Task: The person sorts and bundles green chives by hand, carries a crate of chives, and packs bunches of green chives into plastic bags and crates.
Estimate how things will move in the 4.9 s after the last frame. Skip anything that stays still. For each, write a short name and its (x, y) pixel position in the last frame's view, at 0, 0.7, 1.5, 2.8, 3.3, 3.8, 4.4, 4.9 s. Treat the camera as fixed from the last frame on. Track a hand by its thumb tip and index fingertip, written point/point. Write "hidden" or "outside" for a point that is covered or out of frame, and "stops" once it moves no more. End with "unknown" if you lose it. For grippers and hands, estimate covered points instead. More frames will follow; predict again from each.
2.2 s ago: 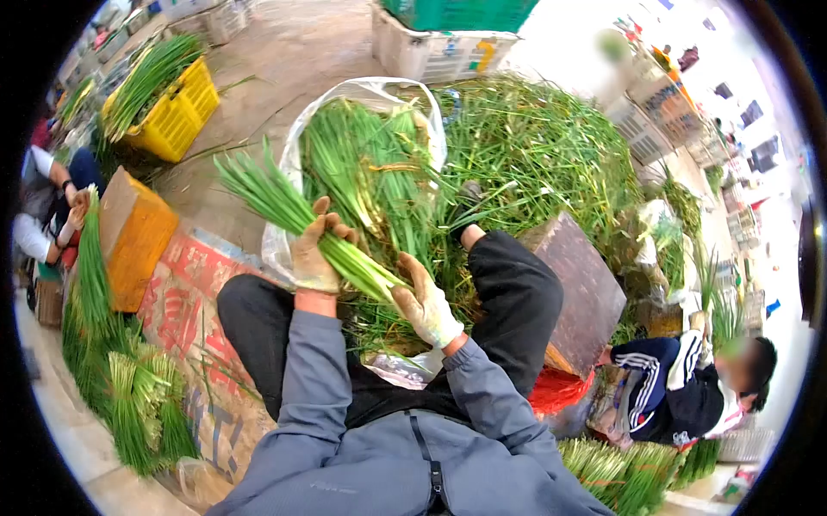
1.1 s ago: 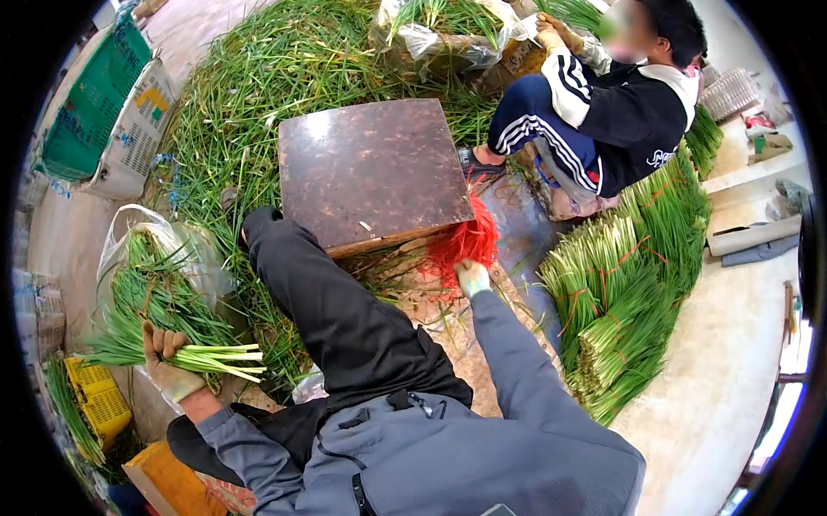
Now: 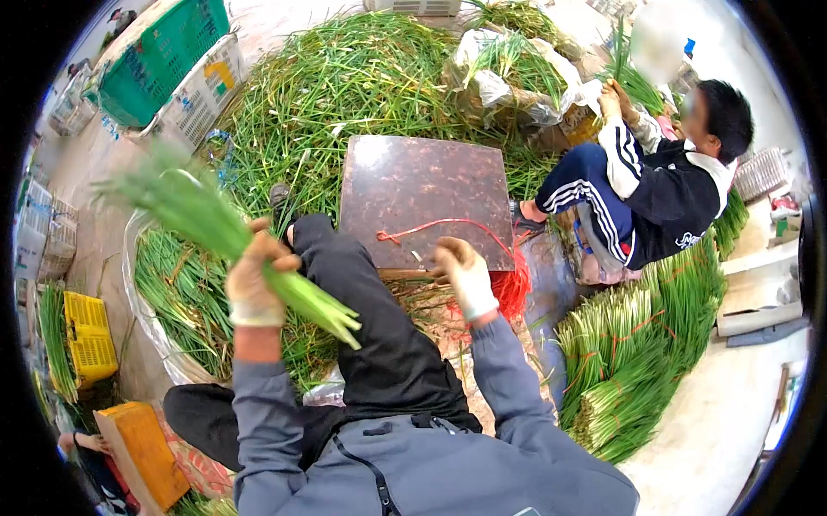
bunch of green chives: (233, 241) (414, 180) (371, 218) stops
left hand: (268, 234)/(271, 220) (191, 293)/(184, 285) (175, 317)/(169, 319) (196, 372)/(204, 362) (218, 367)/(214, 358) (206, 366)/(207, 353) (198, 355)/(206, 355) (217, 369)/(215, 362)
right hand: (435, 256)/(439, 240) (410, 221)/(424, 188) (198, 297)/(191, 284) (206, 346)/(205, 338) (202, 360)/(209, 350) (207, 362)/(206, 348) (197, 364)/(210, 371) (205, 349)/(202, 331)

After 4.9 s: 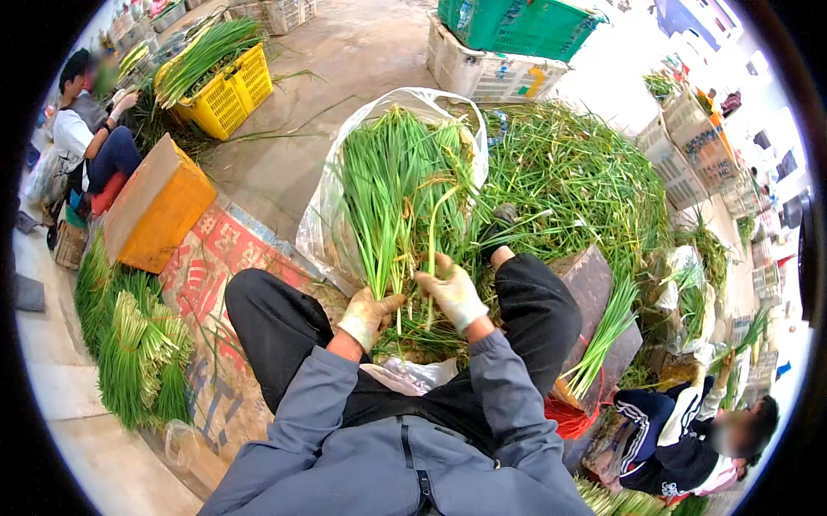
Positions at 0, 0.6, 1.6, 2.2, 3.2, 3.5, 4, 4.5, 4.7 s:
bunch of green chives: (377, 255) (329, 262) (322, 295) (290, 261) (345, 231) (322, 237) (334, 241) (354, 248) (302, 237)
left hand: (401, 296)/(399, 287) (341, 302)/(349, 300) (318, 345)/(335, 336) (304, 304)/(317, 299) (362, 259)/(352, 262) (342, 262)/(340, 266) (354, 264)/(356, 269) (368, 290)/(366, 280) (316, 267)/(317, 257)
right hand: (419, 275)/(423, 259) (430, 268)/(423, 267) (433, 231)/(428, 229) (617, 176)/(625, 180) (366, 286)/(375, 284) (379, 281)/(376, 280) (383, 288)/(380, 286) (398, 306)/(403, 298) (515, 247)/(521, 237)

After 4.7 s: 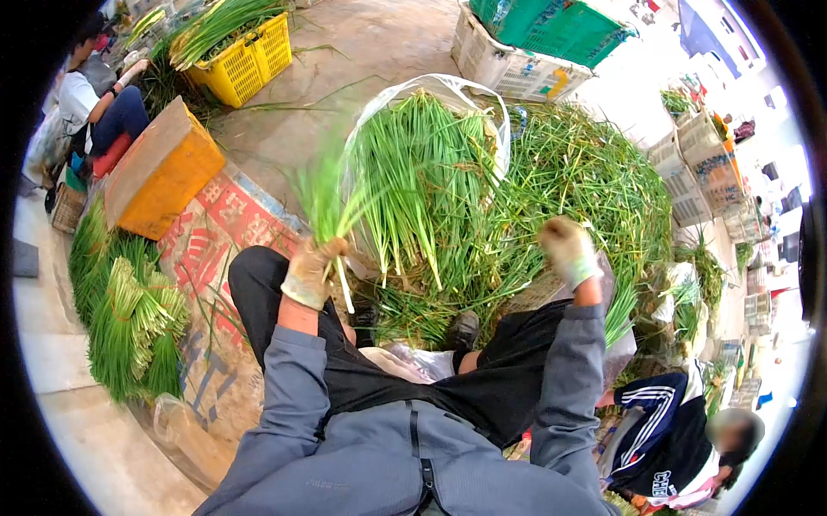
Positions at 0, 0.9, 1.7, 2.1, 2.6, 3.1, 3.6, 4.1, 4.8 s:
bunch of green chives: (327, 213) (363, 210) (322, 233) (377, 245) (322, 242) (256, 221) (298, 225) (338, 245) (342, 246)
left hand: (339, 245)/(340, 235) (379, 248)/(364, 247) (349, 257)/(351, 263) (398, 279)/(394, 285) (339, 259)/(347, 258) (284, 229)/(289, 231) (324, 246)/(326, 249) (365, 287)/(358, 286) (363, 292)/(352, 285)
right hand: (540, 244)/(546, 236) (387, 271)/(391, 268) (484, 256)/(481, 251) (407, 302)/(409, 280) (395, 341)/(388, 328) (385, 317)/(392, 308) (378, 282)/(385, 293) (370, 305)/(368, 316) (384, 310)/(385, 313)

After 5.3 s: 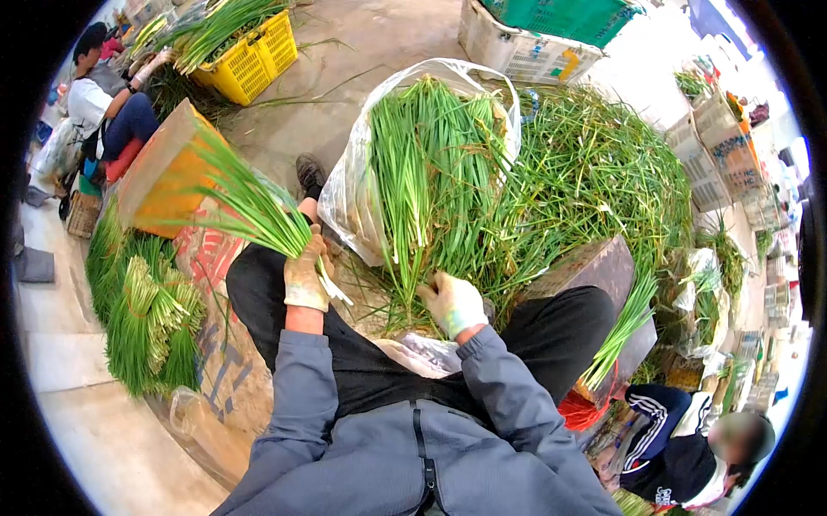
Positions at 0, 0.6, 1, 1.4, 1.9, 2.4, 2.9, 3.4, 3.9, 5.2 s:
bunch of green chives: (274, 222) (340, 234) (331, 229) (278, 237) (311, 242) (345, 240) (246, 222) (267, 159) (345, 148) (332, 173)
left hand: (321, 238)/(317, 229) (376, 266)/(364, 267) (371, 259)/(360, 263) (328, 247)/(318, 250) (347, 290)/(351, 271) (371, 279)/(370, 283) (290, 231)/(295, 235) (309, 183)/(298, 183) (368, 172)/(361, 179) (361, 207)/(357, 209)
right hand: (417, 294)/(433, 292) (409, 303)/(408, 307) (397, 288)/(400, 284) (433, 311)/(428, 310) (367, 310)/(359, 306) (384, 304)/(385, 296) (421, 286)/(421, 283) (376, 161)/(389, 163) (373, 199)/(377, 201) (373, 216)/(377, 203)

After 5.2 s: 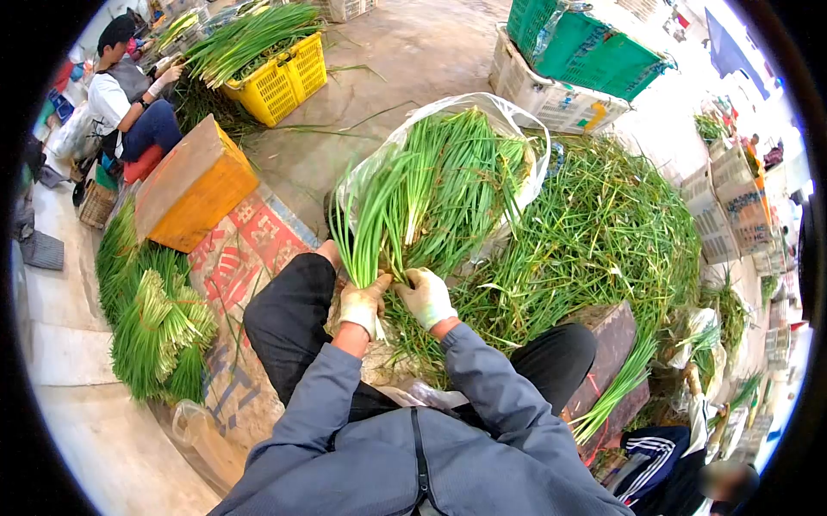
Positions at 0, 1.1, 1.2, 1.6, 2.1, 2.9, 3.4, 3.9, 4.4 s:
bunch of green chives: (362, 239) (304, 225) (321, 216) (379, 229) (400, 231) (377, 243) (374, 237) (389, 261) (373, 257)
left hand: (389, 277)/(384, 276) (340, 252)/(339, 247) (363, 254)/(362, 249) (404, 266)/(400, 264) (411, 269)/(405, 266) (398, 272)/(399, 269) (397, 266)/(395, 265) (404, 304)/(403, 294) (377, 292)/(383, 286)
right hand: (399, 287)/(404, 274) (407, 240)/(417, 243) (409, 255)/(414, 258) (413, 268)/(411, 271) (414, 271)/(415, 269) (419, 275)/(418, 274) (421, 322)/(420, 324) (405, 328)/(404, 327) (446, 386)/(443, 379)

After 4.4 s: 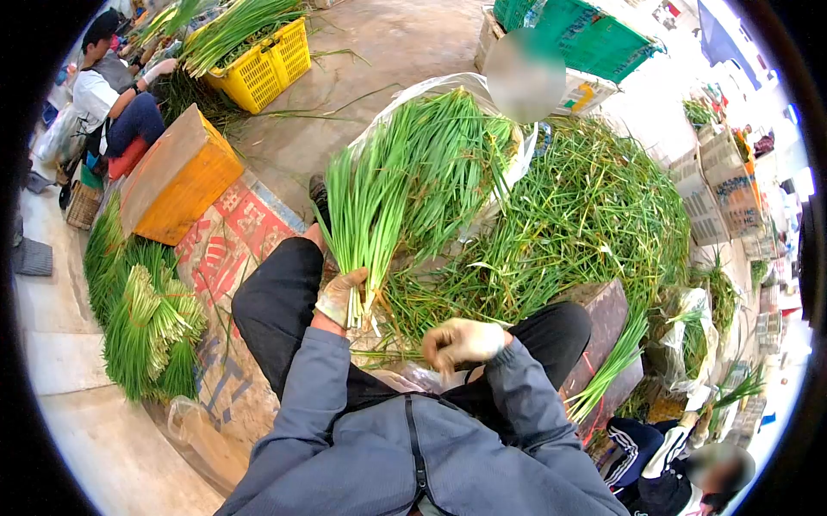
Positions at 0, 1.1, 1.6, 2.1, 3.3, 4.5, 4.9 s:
bunch of green chives: (360, 235) (281, 231) (312, 249) (344, 243) (277, 261) (286, 265) (284, 259)
left hand: (366, 270)/(372, 265) (322, 254)/(317, 241) (324, 288)/(334, 275) (369, 276)/(359, 259) (290, 294)/(303, 285) (286, 291)/(305, 270) (311, 294)/(315, 277)
right hand: (440, 364)/(436, 358) (422, 333)/(426, 332) (369, 245)/(364, 245) (373, 288)/(376, 293) (555, 172)/(545, 170) (335, 336)/(327, 321) (394, 326)/(404, 287)

